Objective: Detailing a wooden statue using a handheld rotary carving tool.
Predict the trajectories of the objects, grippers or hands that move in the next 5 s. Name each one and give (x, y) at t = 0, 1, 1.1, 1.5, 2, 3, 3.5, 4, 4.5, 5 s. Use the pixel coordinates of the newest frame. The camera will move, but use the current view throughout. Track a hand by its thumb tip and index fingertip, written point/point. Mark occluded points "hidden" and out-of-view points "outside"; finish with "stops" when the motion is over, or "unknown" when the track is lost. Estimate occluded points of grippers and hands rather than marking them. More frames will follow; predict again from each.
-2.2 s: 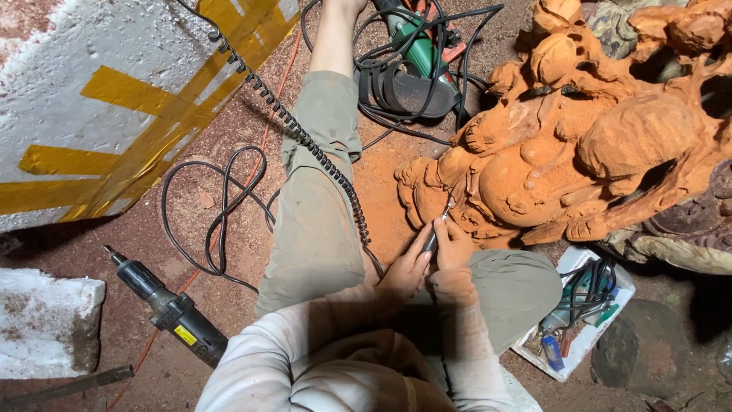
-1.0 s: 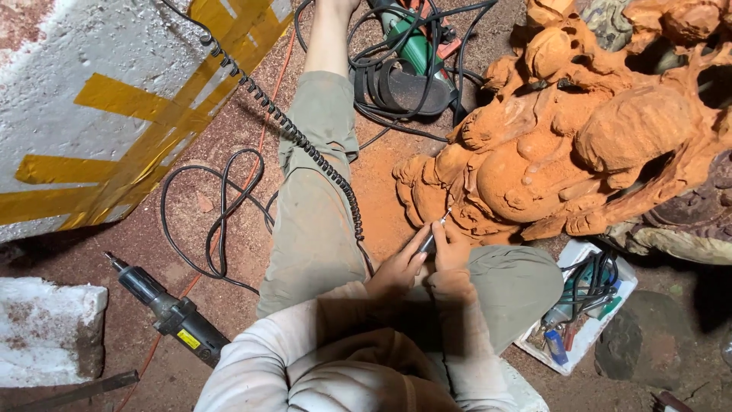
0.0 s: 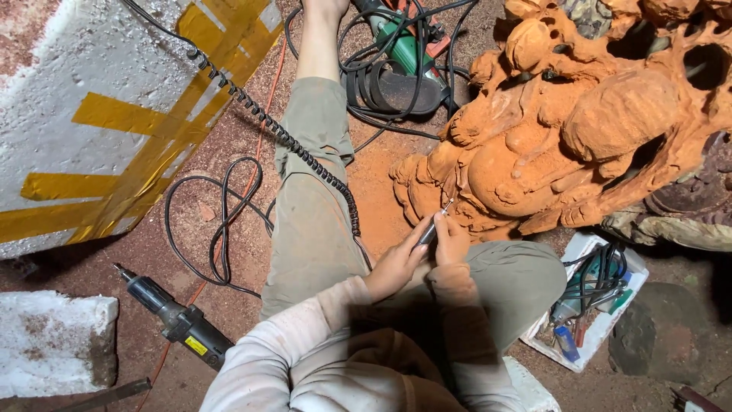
small rotary carving tool with coiled cord: (428, 235) (426, 235) (424, 234) (425, 234) (442, 231) (435, 235) (436, 237) (437, 241) (432, 238) (442, 238)
left hand: (422, 248)/(429, 217) (420, 245)/(426, 218) (420, 244)/(426, 218) (420, 246)/(426, 217) (438, 245)/(445, 216) (436, 247)/(441, 216) (435, 249)/(440, 220) (435, 253)/(438, 222) (430, 252)/(435, 222) (444, 251)/(444, 217)
right hand: (436, 214)/(431, 222) (434, 217)/(432, 220) (433, 217)/(432, 220) (433, 217)/(431, 221) (452, 216)/(448, 217) (441, 217)/(437, 226) (441, 220)/(440, 224) (442, 222)/(439, 228) (438, 220)/(434, 225) (446, 219)/(442, 224)

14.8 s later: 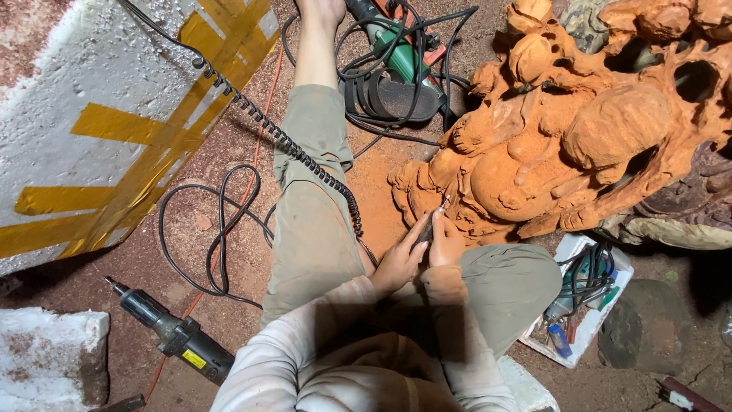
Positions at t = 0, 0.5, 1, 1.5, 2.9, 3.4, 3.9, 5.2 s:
small rotary carving tool with coiled cord: (428, 230) (429, 231) (430, 229) (432, 230) (423, 246) (418, 202) stops
left hand: (422, 244)/(427, 214) (424, 245)/(430, 215) (422, 242)/(428, 214) (425, 245)/(431, 215) (417, 258)/(424, 230) (417, 216)/(425, 189) (411, 211)/(426, 186) (412, 209)/(427, 185)
right hand: (433, 214)/(432, 218) (438, 215)/(436, 219) (437, 212)/(435, 217) (438, 215)/(437, 218) (431, 226)/(427, 232) (428, 192)/(423, 200) stops

